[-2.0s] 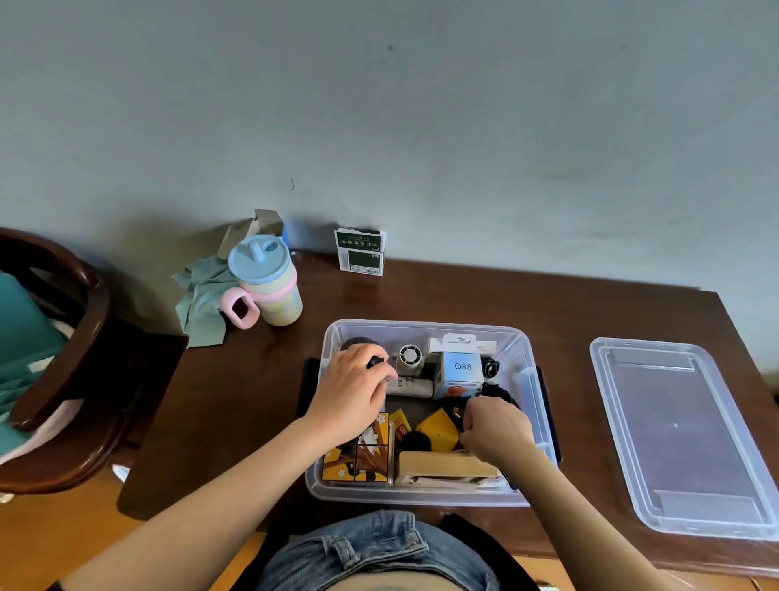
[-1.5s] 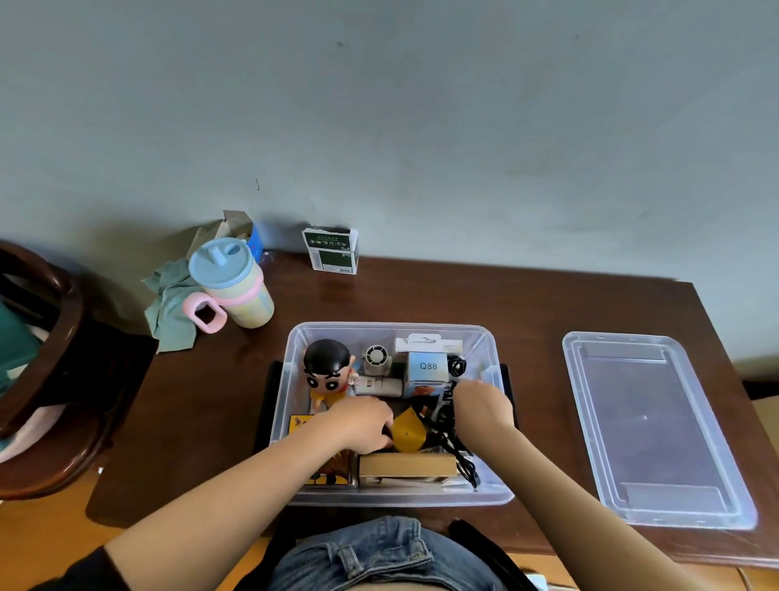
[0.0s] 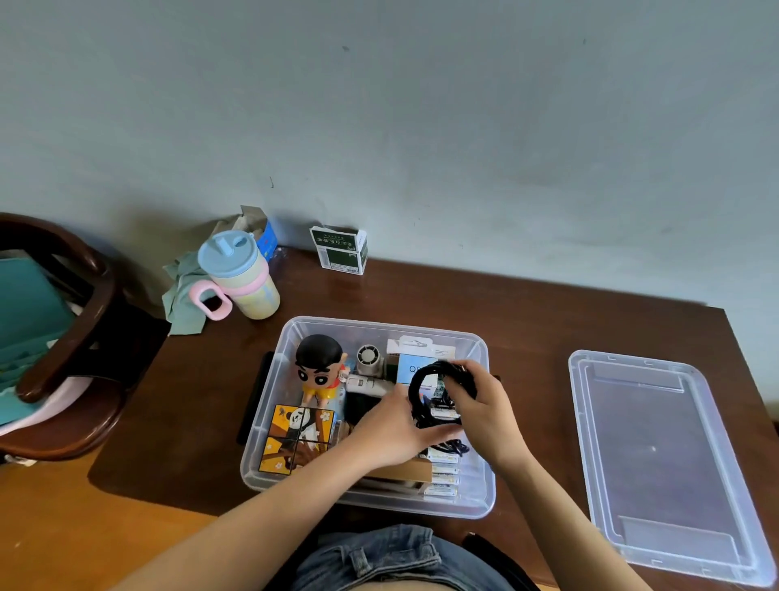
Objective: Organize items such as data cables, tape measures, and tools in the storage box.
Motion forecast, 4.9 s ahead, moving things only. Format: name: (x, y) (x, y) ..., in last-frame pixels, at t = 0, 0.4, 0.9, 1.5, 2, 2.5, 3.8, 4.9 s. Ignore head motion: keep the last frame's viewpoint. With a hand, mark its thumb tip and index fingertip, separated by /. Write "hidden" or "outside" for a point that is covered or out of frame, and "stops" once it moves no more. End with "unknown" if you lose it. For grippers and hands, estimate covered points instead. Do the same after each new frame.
thick coiled black cable: (438, 392) (454, 392) (448, 390) (430, 405) (440, 434) (413, 463) (447, 483) (428, 447)
thin coiled black cable: (449, 446) (437, 461) (406, 443) (382, 444) (347, 389) (356, 384) (371, 411) (330, 363)
yellow tape measure: (389, 430) (389, 430) (389, 430) (389, 430) (389, 430) (389, 430) (389, 430) (405, 426)
left hand: (470, 425)/(442, 410) (445, 433)/(430, 442) (391, 410)/(400, 414) (383, 402)/(379, 398) (339, 357)/(345, 352) (353, 382)/(391, 354) (356, 404)/(394, 396) (340, 358)/(345, 338)
right hand: (448, 379)/(434, 369) (464, 375)/(449, 367) (465, 366)/(456, 370) (454, 384)/(445, 372) (441, 397)/(435, 397) (406, 434)/(399, 442) (404, 457)/(396, 464) (363, 422)/(351, 388)

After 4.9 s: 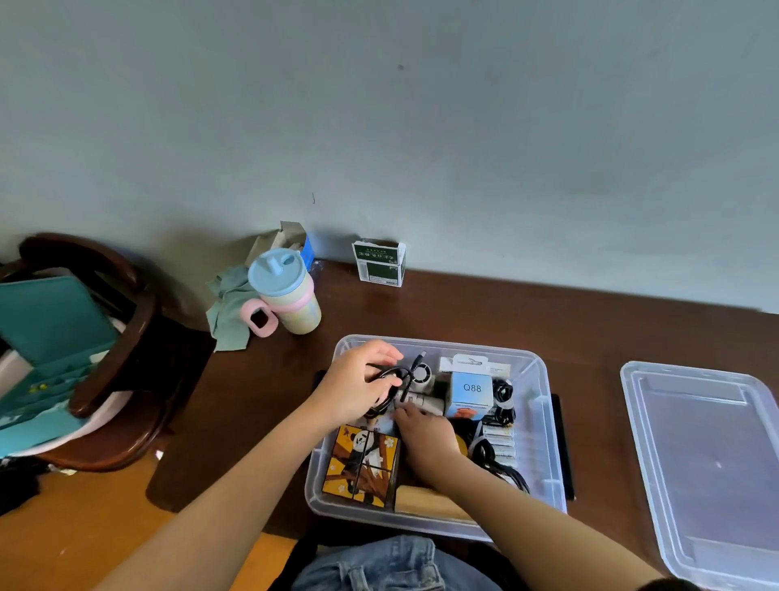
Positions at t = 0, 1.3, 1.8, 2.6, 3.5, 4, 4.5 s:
thick coiled black cable: (497, 465) (497, 465) (497, 465) (497, 465) (482, 451) (445, 430) (414, 402)
thin coiled black cable: (389, 384) (424, 401) (420, 412) (431, 425) (418, 411) hidden hidden
yellow tape measure: (458, 444) (426, 439) (423, 442) (422, 452) stops
left hand: (399, 378)/(403, 358) (415, 384)/(426, 379) (403, 390)/(421, 384) (426, 410)/(435, 412) (422, 437)/(432, 435) (430, 421)/(455, 401) (409, 384)/(416, 368)
right hand: (415, 439)/(400, 404) (449, 451)/(441, 433) (438, 462)/(430, 428) (425, 462)/(439, 464) (496, 458)/(495, 447) (466, 410)/(465, 403) (428, 451)/(449, 445)

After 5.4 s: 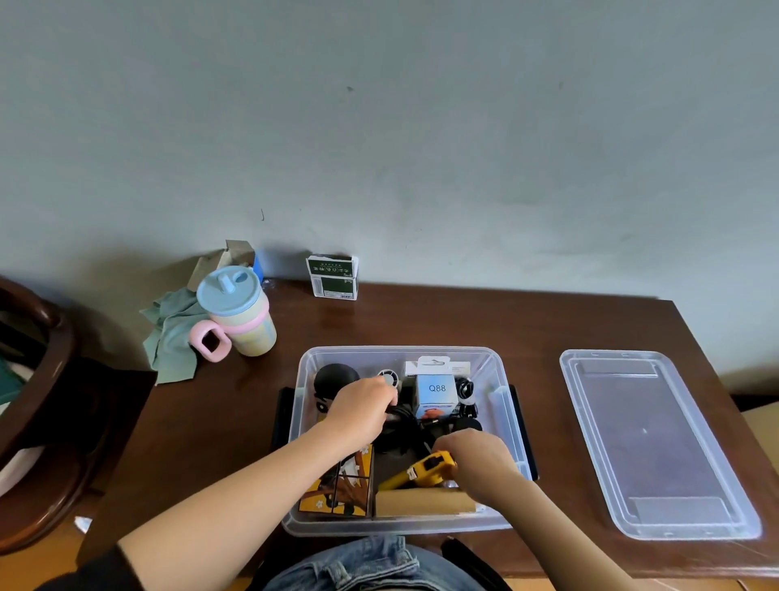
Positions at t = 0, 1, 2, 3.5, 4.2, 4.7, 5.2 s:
thick coiled black cable: (402, 426) (397, 422) (395, 422) (387, 417) stops
yellow tape measure: (430, 473) (411, 470) (400, 458) (332, 486) stops
yellow utility knife: (414, 472) (397, 453) stops
small black cable bundle with grey strap: (466, 411) (466, 411) (466, 411) (466, 411) (450, 439) (446, 452) (446, 460)
left hand: (387, 406)/(396, 397) (383, 405)/(381, 399) (388, 408)/(375, 397) (351, 383)/(365, 382) (410, 480)/(415, 477) (408, 488)/(416, 482) (408, 489)/(413, 484)
right hand: (457, 462)/(437, 457) (416, 468)/(425, 450) (423, 453)/(421, 448) (336, 471)/(361, 459) (460, 447)/(452, 446) (476, 442)/(471, 449) (470, 405)/(474, 386)

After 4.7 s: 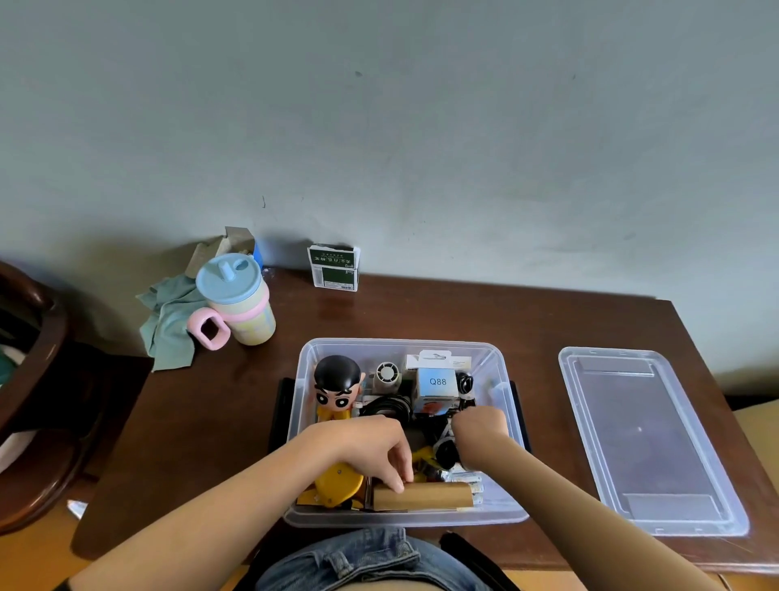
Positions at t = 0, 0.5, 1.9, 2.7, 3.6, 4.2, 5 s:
small black cable bundle with white tie: (464, 383) (459, 383) (398, 439) (389, 446) (400, 460) (413, 456) (398, 448)
left hand: (408, 481)/(415, 475) (407, 482)/(412, 477) (386, 425)/(369, 440) (374, 425)/(351, 443) (362, 444)/(379, 456) (381, 447)/(395, 456) (368, 442)/(366, 459)
right hand: (475, 437)/(470, 443) (470, 400)/(474, 381) (411, 442)/(420, 438) (409, 451)/(416, 445) (437, 454)/(427, 458) (449, 447)/(455, 449) (449, 432)/(446, 425)

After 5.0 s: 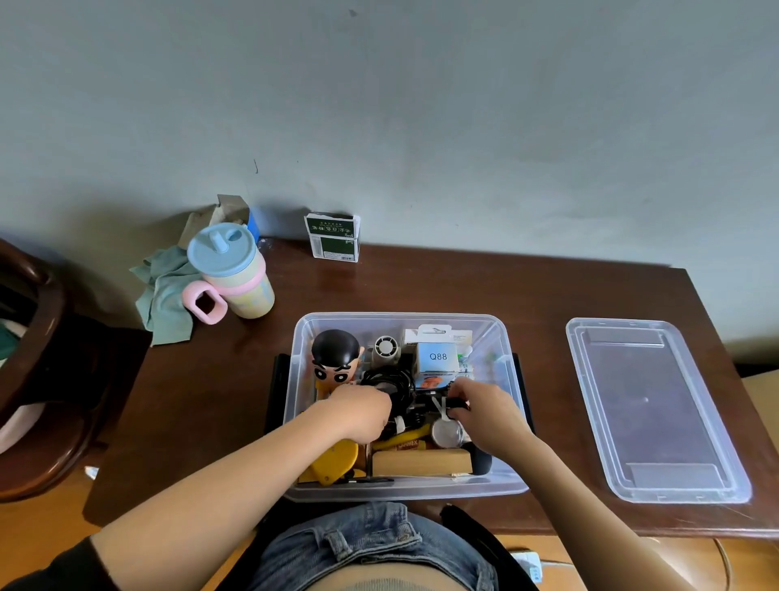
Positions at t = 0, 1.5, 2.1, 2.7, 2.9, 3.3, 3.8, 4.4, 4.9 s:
yellow utility knife: (403, 437) (402, 434) (399, 437) (435, 396) (434, 395) (444, 388) stops
small black cable bundle with grey strap: (448, 406) (390, 380) (383, 381) (383, 382) (388, 386) (414, 425) (404, 428) stops
yellow and red glue tube: (409, 447) (409, 447) hidden hidden hidden hidden (423, 431) hidden hidden
left hand: (370, 415)/(368, 432) (391, 386)/(389, 365) (384, 379)/(383, 360) (386, 382)/(383, 360) (392, 387)/(388, 364) (400, 422)/(405, 411) (374, 422)/(397, 427) (380, 426)/(389, 427) (373, 421)/(372, 433)
right hand: (452, 404)/(449, 398) (437, 427)/(425, 421) (430, 432)/(413, 424) (411, 431)/(412, 436) (420, 446)/(422, 447) (412, 439)/(415, 413) (427, 446)/(443, 441) (409, 447)/(415, 404) (413, 449)/(413, 411)

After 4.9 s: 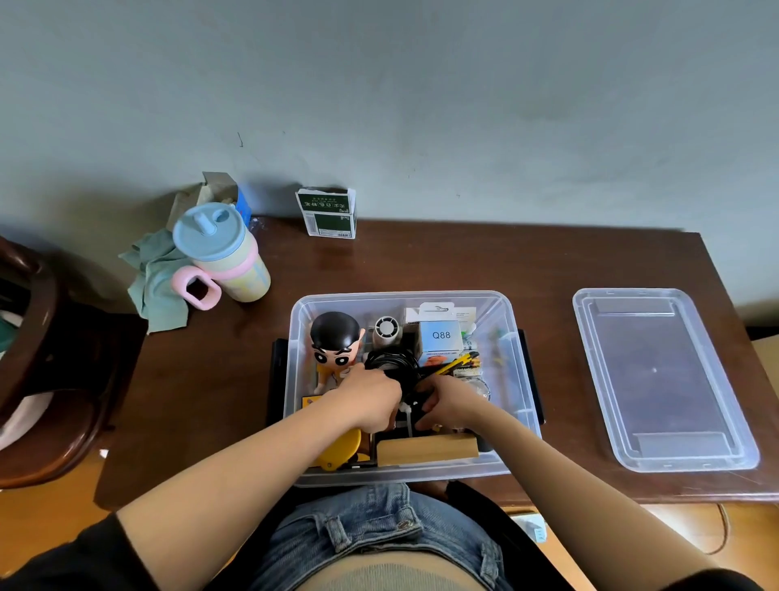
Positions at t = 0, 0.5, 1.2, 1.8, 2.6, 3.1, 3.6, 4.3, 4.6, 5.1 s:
yellow tape measure: (340, 448) (340, 448) (340, 448) (340, 448) (340, 448) (340, 448) (340, 448) (332, 440) (334, 439) (378, 354)
yellow utility knife: (448, 367) (448, 367) (448, 367) (448, 367) (433, 382) (449, 373) (466, 347) (474, 356) stops
yellow and red glue tube: hidden hidden hidden hidden (435, 406) (435, 406) (435, 406) (435, 406) (434, 406) (433, 425)
left hand: (376, 402)/(376, 414) (383, 408)/(382, 411) (369, 405)/(370, 416) (375, 399)/(376, 408) (379, 412)/(389, 417) (375, 409)/(374, 422) (379, 407)/(373, 423) (352, 445)/(349, 407) (333, 465)/(340, 410) (387, 352)/(387, 337)
right hand: (418, 428)/(417, 389) (417, 428)/(424, 401) (426, 433)/(419, 400) (425, 428)/(423, 399) (453, 380)/(440, 359) (484, 371)/(472, 371) (488, 383)/(479, 365) (456, 387)/(459, 390) (432, 394)/(442, 398) (425, 401)/(426, 407)

